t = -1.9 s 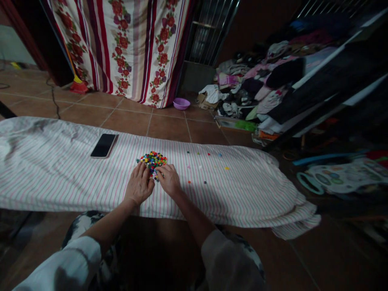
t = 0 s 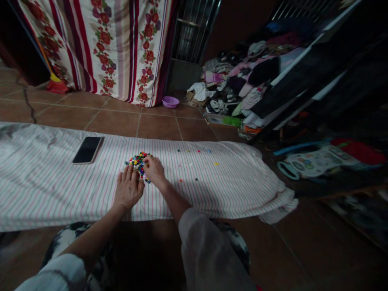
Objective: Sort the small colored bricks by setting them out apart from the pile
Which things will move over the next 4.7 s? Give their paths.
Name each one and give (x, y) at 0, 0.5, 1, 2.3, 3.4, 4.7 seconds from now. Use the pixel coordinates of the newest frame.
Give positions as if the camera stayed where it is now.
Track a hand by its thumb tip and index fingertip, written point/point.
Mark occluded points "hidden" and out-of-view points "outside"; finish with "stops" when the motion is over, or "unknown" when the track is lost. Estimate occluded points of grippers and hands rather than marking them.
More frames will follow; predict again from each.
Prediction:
right hand: (147, 165)/(142, 162) (146, 170)/(143, 166) (145, 175)/(142, 170) (138, 169)/(140, 167) (143, 170)/(137, 166) (145, 172)/(146, 164)

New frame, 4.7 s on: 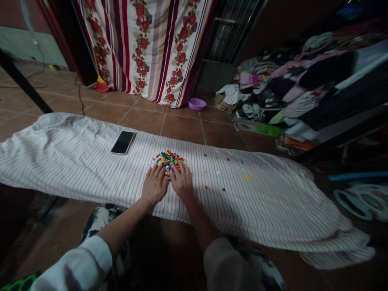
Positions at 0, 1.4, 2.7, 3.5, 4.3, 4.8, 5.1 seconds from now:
left hand: (166, 177)/(166, 169) (164, 167)/(166, 166) (165, 182)/(155, 167) (160, 179)/(157, 168) stops
right hand: (171, 171)/(172, 164) (173, 172)/(171, 167) (169, 174)/(168, 171) (173, 172)/(172, 171) (181, 172)/(176, 169) (183, 174)/(177, 170) (178, 175)/(176, 171)

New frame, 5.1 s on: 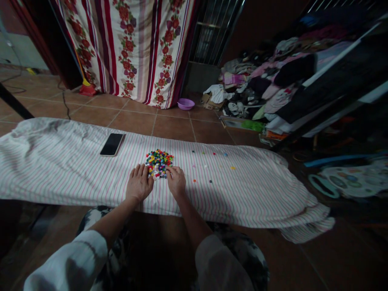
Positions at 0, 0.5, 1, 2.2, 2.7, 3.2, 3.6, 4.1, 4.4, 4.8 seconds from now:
small gray brick: hidden hidden (170, 170) hidden (196, 176) (226, 180) (234, 181) (226, 179) stops

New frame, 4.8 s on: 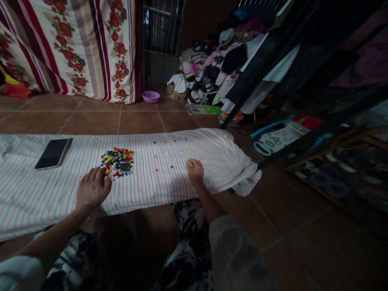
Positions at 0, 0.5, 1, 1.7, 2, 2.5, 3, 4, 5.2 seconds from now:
small gray brick: hidden hidden hidden hidden hidden hidden hidden (124, 163) (151, 157)
right hand: (188, 163)/(187, 162) (181, 158)/(179, 155) (135, 167)/(130, 163) (129, 163)/(126, 161) (128, 163)/(125, 161) (127, 163)/(124, 162) (127, 163)/(125, 161) (125, 163)/(125, 163) (151, 158)/(150, 156)

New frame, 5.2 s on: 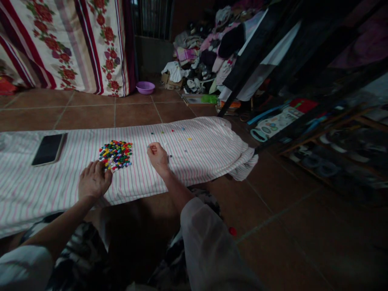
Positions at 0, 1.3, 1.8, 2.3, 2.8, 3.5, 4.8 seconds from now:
small gray brick: (150, 147) (188, 151) stops
right hand: (150, 149)/(149, 147) (190, 151)/(187, 149) (187, 152)/(186, 150) (186, 149)/(183, 144) (131, 164)/(126, 163) (121, 155)/(117, 154) (120, 153)/(116, 152)

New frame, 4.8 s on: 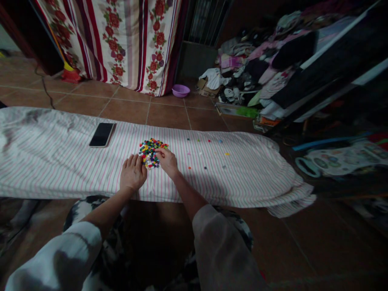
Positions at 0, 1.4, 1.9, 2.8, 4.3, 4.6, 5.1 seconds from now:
small dark brick: (157, 153) (223, 161) (240, 168) (238, 168) (206, 168) (206, 169) hidden
right hand: (158, 153)/(154, 151) (223, 163)/(221, 160) (240, 170)/(240, 168) (240, 171)/(239, 168) (207, 172)/(205, 166) (207, 171)/(204, 166) (191, 164)/(187, 161)

